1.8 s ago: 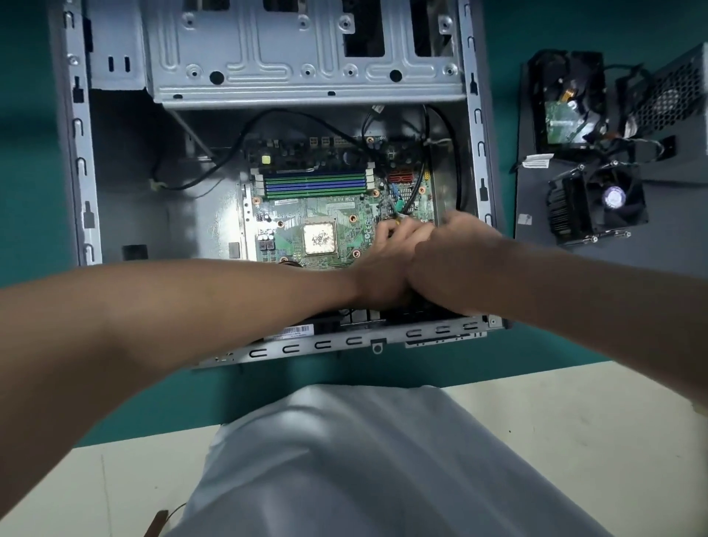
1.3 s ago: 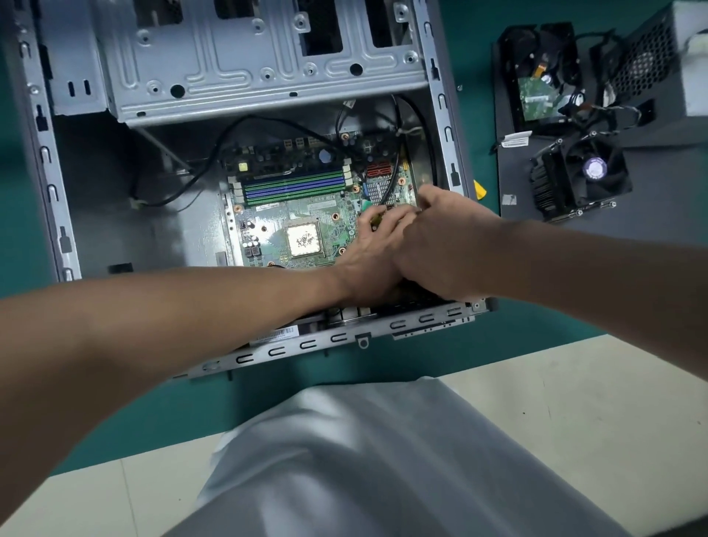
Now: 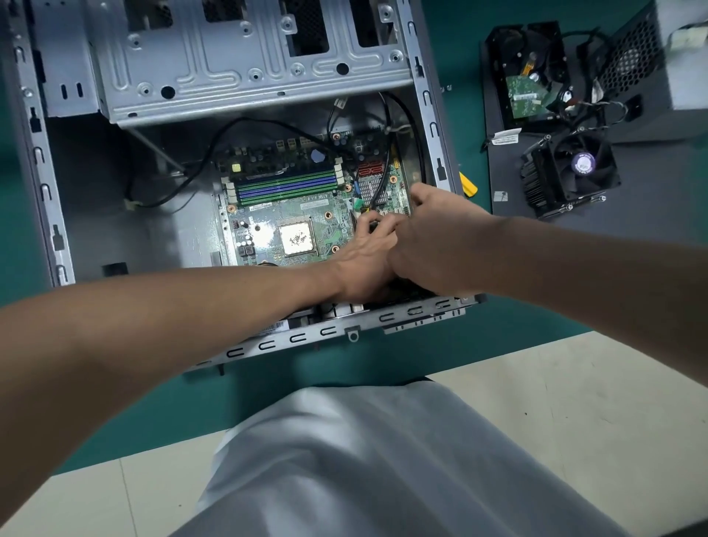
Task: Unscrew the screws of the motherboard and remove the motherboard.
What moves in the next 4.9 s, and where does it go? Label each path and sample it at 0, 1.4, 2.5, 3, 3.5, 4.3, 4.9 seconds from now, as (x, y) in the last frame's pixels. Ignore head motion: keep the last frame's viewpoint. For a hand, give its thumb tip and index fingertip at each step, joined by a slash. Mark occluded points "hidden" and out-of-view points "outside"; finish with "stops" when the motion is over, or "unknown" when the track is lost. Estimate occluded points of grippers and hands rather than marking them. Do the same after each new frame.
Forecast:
left hand: (389, 268)/(413, 254) (404, 269)/(423, 250) (398, 264)/(413, 246) (403, 263)/(414, 244) (390, 269)/(413, 250) (411, 273)/(420, 249) (418, 282)/(421, 259)
right hand: (410, 270)/(428, 261) (423, 279)/(423, 272) (412, 270)/(420, 265) (419, 269)/(429, 267) (406, 266)/(412, 266) (414, 260)/(422, 262) (414, 261)/(432, 259)

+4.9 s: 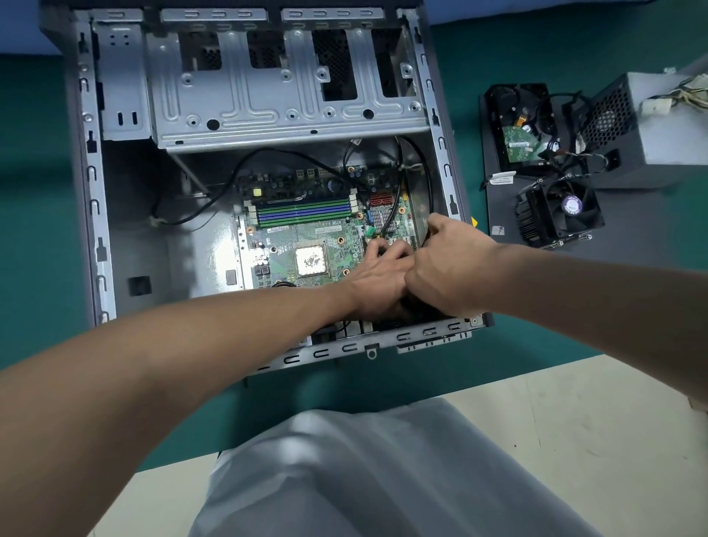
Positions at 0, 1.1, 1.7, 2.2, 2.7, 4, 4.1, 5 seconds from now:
slim silver screwdriver: hidden hidden (416, 270) (441, 178) (543, 137) (479, 209) (476, 212) (503, 263)
left hand: (424, 306)/(427, 285) (414, 295)/(426, 281) (404, 304)/(400, 299) (405, 313)/(392, 310) (431, 194)/(436, 191) (407, 153)/(395, 98) (406, 156)/(395, 100) (184, 189)/(155, 125)
right hand: (424, 285)/(442, 285) (423, 284)/(441, 285) (412, 242)/(413, 242) (471, 158)/(476, 165) (593, 67)/(577, 85) (467, 209)/(455, 225) (483, 219)/(468, 216) (483, 140)/(475, 136)

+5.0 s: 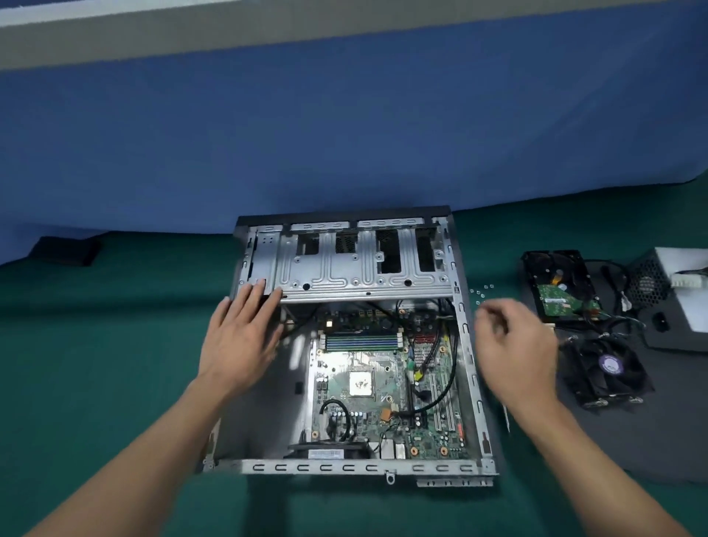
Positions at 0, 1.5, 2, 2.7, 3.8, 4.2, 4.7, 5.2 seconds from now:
slim silver screwdriver: (506, 414) hidden hidden hidden hidden (503, 381) (456, 379) outside
green RAM stick: hidden hidden hidden (432, 294) (515, 350) (524, 350) stops
left hand: (281, 325)/(274, 286) (273, 328)/(274, 291) (272, 327)/(274, 291) (283, 333)/(271, 287) (391, 329)/(384, 273) (394, 336)/(383, 280) (355, 422)/(356, 409) (279, 511)/(281, 511)
right hand: (483, 313)/(478, 309) (304, 356)/(320, 324) (380, 336)/(370, 341) (448, 317)/(443, 304) (500, 389)/(505, 371) (503, 360)/(508, 351) (467, 398)/(464, 388) outside

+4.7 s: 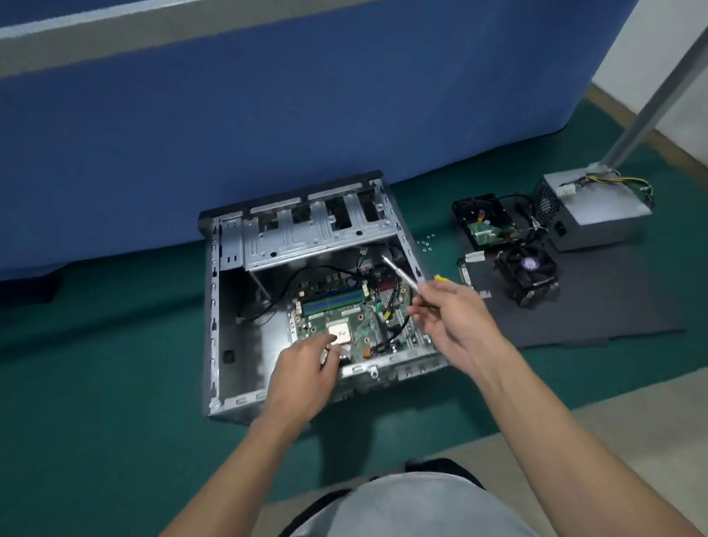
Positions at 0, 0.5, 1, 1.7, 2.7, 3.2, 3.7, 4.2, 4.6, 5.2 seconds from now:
slim silver screwdriver: (405, 278) (340, 460) (341, 443) (334, 433) (330, 437) (329, 437) (332, 437) stops
left hand: (335, 341)/(335, 337) (285, 430)/(286, 427) (329, 414)/(336, 412) (331, 415)/(333, 412) (339, 410)/(335, 408) (335, 409)/(338, 406) (337, 410)/(337, 406) (343, 410)/(338, 409) (342, 414)/(336, 413) (329, 411)/(334, 412)
right hand: (417, 292)/(414, 287) (334, 475)/(330, 445) (335, 433)/(328, 436) (330, 431)/(324, 434) (330, 457)/(324, 467) (325, 463)/(319, 468) (328, 462)/(327, 468) (336, 469)/(328, 469) (335, 459)/(330, 464) (334, 452)/(325, 454)

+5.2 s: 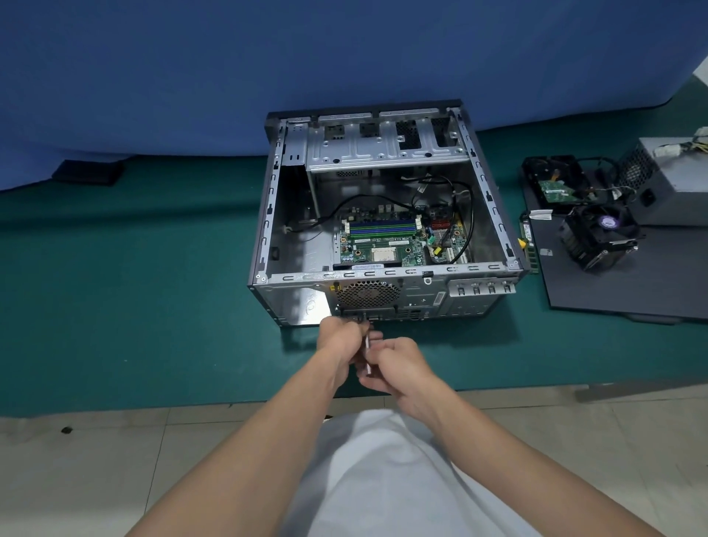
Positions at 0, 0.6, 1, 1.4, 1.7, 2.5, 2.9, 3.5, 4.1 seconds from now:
slim silver screwdriver: (367, 348) (367, 346) (369, 345) (368, 344) (370, 345) (518, 323) (520, 272) hidden hidden
left hand: (364, 325)/(368, 327) (377, 327)/(372, 329) (375, 326)/(373, 326) (370, 326)/(369, 325) (379, 326)/(374, 328) (445, 246)/(434, 264) (442, 237)/(416, 270) (337, 231)/(329, 250) (327, 238)/(323, 248)
right hand: (366, 357)/(357, 355) (365, 363)/(361, 358) (364, 362)/(358, 361) (368, 354)/(364, 353) (366, 362)/(360, 361) (514, 346)/(513, 340) (518, 292)/(521, 295) (412, 197)/(403, 194) (362, 271)/(361, 274)

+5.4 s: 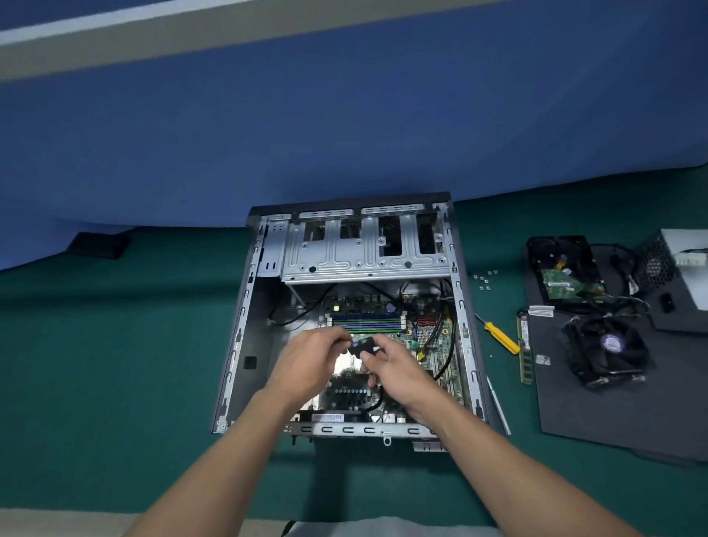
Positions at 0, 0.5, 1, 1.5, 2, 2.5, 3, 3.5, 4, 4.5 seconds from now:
green motherboard: (389, 357) (389, 357) (389, 357) (389, 357) (389, 357) (389, 357) (389, 357) (389, 357) (371, 351) (370, 339)
left hand: (347, 337)/(350, 338) (344, 338)/(333, 353) (352, 314)/(340, 339) (434, 307)/(426, 308) (467, 305)/(458, 302) (400, 281)/(400, 251) (297, 290)/(292, 265) (283, 296)/(286, 270) (282, 294)/(285, 271) (272, 313)/(279, 292)
right hand: (360, 350)/(366, 330) (355, 355)/(351, 346) (368, 356)/(366, 354) (421, 321)/(406, 318) (468, 302)/(466, 302) (483, 333)/(477, 330) (419, 289)/(414, 284) (400, 321)/(390, 321) (403, 312)/(394, 310) (335, 374)/(332, 370)

